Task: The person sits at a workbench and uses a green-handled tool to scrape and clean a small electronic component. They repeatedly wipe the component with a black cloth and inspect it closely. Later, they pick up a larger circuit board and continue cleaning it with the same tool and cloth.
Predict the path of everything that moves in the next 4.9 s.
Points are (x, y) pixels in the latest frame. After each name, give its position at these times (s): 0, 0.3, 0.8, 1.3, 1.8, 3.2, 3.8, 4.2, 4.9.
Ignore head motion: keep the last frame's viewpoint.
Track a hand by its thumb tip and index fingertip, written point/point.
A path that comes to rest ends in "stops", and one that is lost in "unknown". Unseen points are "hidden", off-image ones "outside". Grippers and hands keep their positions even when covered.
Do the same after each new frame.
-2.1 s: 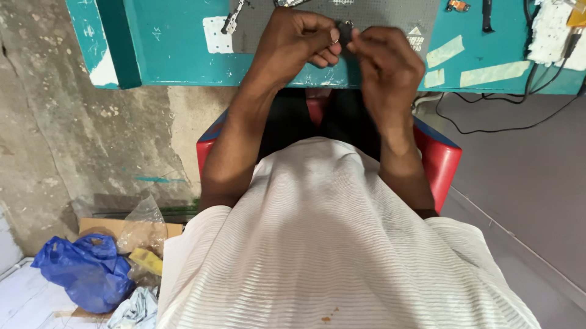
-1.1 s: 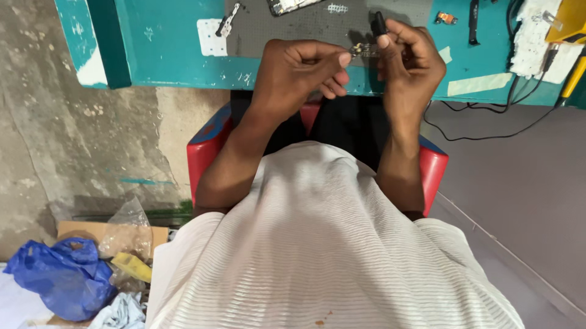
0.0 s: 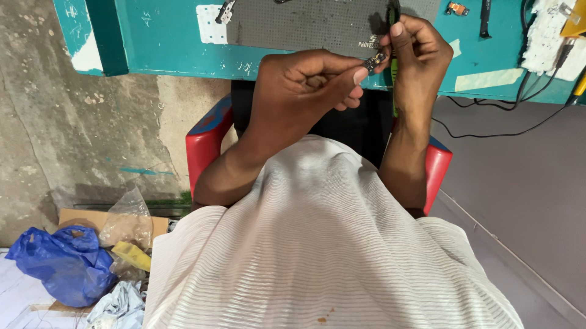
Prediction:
small black circuit board: (374, 61) (375, 61) (376, 57) (368, 58) (367, 58) (364, 52) (337, 9) (322, 1) (331, 19)
left hand: (357, 77)/(362, 69) (360, 78)/(365, 60) (362, 76)/(358, 49) (363, 73)/(361, 47) (365, 76)/(359, 48) (355, 68)/(350, 44) (318, 17)/outside (315, 16)/(327, 1) (320, 19)/(328, 13)

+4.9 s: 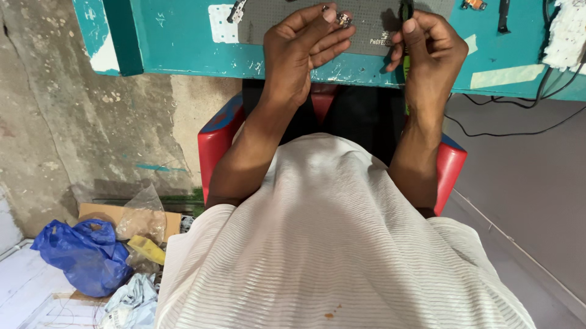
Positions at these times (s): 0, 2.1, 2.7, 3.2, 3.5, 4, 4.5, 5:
small black circuit board: (339, 17) (347, 22) (348, 20) (346, 25) (348, 24) (350, 30) (352, 27) (354, 27)
green and black toothbrush: (407, 53) hidden hidden hidden (378, 37) (365, 27) (372, 30) (380, 28)
left hand: (328, 17)/(336, 11) (339, 17)/(342, 18) (339, 16)/(343, 18) (336, 20)/(340, 19) (337, 19)/(342, 20) (338, 20)/(346, 23) (339, 20)/(348, 21) (344, 20)/(348, 24)

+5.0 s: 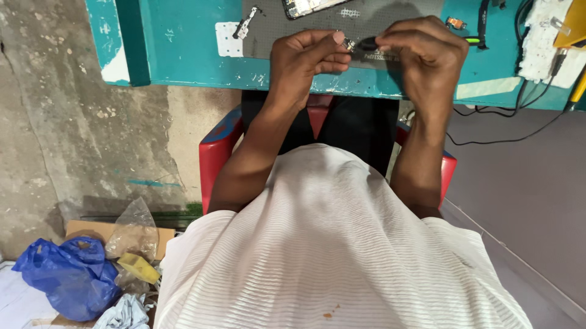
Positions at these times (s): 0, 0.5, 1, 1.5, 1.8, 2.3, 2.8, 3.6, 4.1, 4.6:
small black circuit board: (347, 43) (345, 43) (336, 36) (338, 31) (341, 35) (337, 25) (334, 31) (335, 32) (335, 29) (339, 23)
green and black toothbrush: (371, 43) (361, 39) (349, 35) (358, 34) (355, 26) (336, 34) (351, 22) (349, 26) (346, 25) (344, 31)
left hand: (338, 37)/(341, 41) (336, 35)/(338, 39) (331, 33)/(337, 35) (325, 29)/(334, 32) (328, 39)/(335, 34) (320, 37)/(327, 34) stops
right hand: (396, 38)/(380, 35) (385, 41)/(373, 33) (365, 42)/(361, 31) (373, 41)/(367, 29) (370, 33)/(366, 22) (349, 43)/(348, 33) (361, 33)/(360, 22) (360, 35)/(359, 24) stops

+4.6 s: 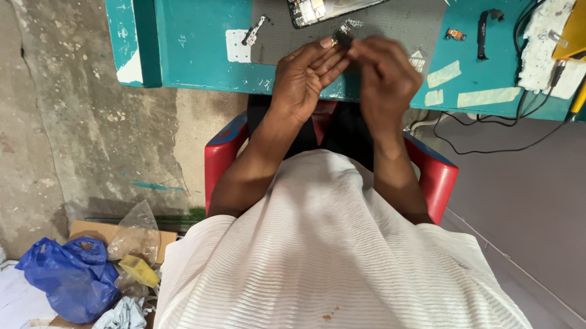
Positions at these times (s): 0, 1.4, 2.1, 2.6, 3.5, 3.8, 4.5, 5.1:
small black circuit board: (341, 33) (354, 46) (350, 69) (344, 59) (339, 50) (339, 58) (342, 54) (344, 55)
green and black toothbrush: (345, 40) (377, 50) (396, 63) (368, 52) (349, 47) (349, 54) (351, 62) (360, 49)
left hand: (322, 44)/(332, 45) (340, 64)/(353, 54) (339, 72)/(342, 60) (328, 60)/(332, 58) (330, 60)/(334, 54) (332, 62)/(335, 58) (331, 59)/(333, 57) (334, 63)/(337, 58)
right hand: (359, 49)/(358, 38) (377, 47)/(377, 34) (358, 69)/(365, 53) (371, 64)/(379, 39) (364, 58)/(359, 44) (363, 64)/(361, 47) (366, 71)/(362, 57) (375, 66)/(367, 48)

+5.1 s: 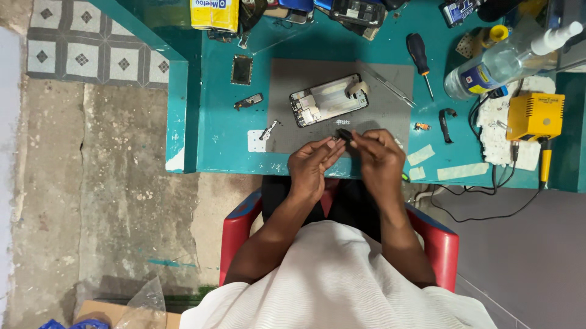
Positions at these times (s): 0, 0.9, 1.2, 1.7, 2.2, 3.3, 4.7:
green and black toothbrush: (346, 135) (344, 136) (346, 129) (342, 131) (357, 128) (342, 134) (361, 141)
right hand: (359, 147)/(351, 134) (353, 145)/(350, 133) (355, 143)/(350, 134) (352, 140)/(347, 131) (355, 131)/(354, 121) (347, 134)/(349, 126) (363, 139)/(364, 132)

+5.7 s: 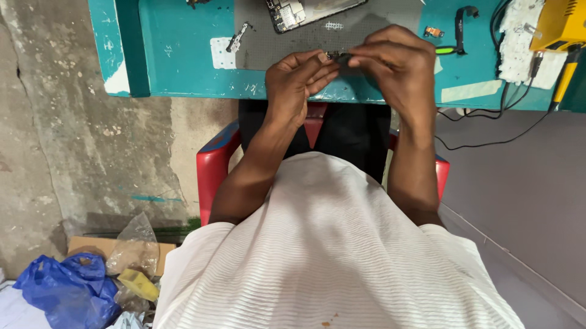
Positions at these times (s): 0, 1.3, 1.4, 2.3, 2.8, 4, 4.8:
green and black toothbrush: (346, 59) (334, 61) (345, 51) (369, 44) (368, 66) (340, 59) (348, 57)
left hand: (319, 56)/(323, 55) (320, 57)/(324, 56) (318, 56)/(324, 54) (313, 55)/(319, 49) (335, 80)/(339, 72) (312, 61)/(317, 58) (315, 63)/(319, 59)
right hand: (360, 57)/(361, 46) (348, 59)/(347, 46) (349, 52)/(350, 41) (358, 56)/(366, 33) (343, 67)/(345, 59) (342, 65)/(342, 49) (346, 61)/(347, 45)

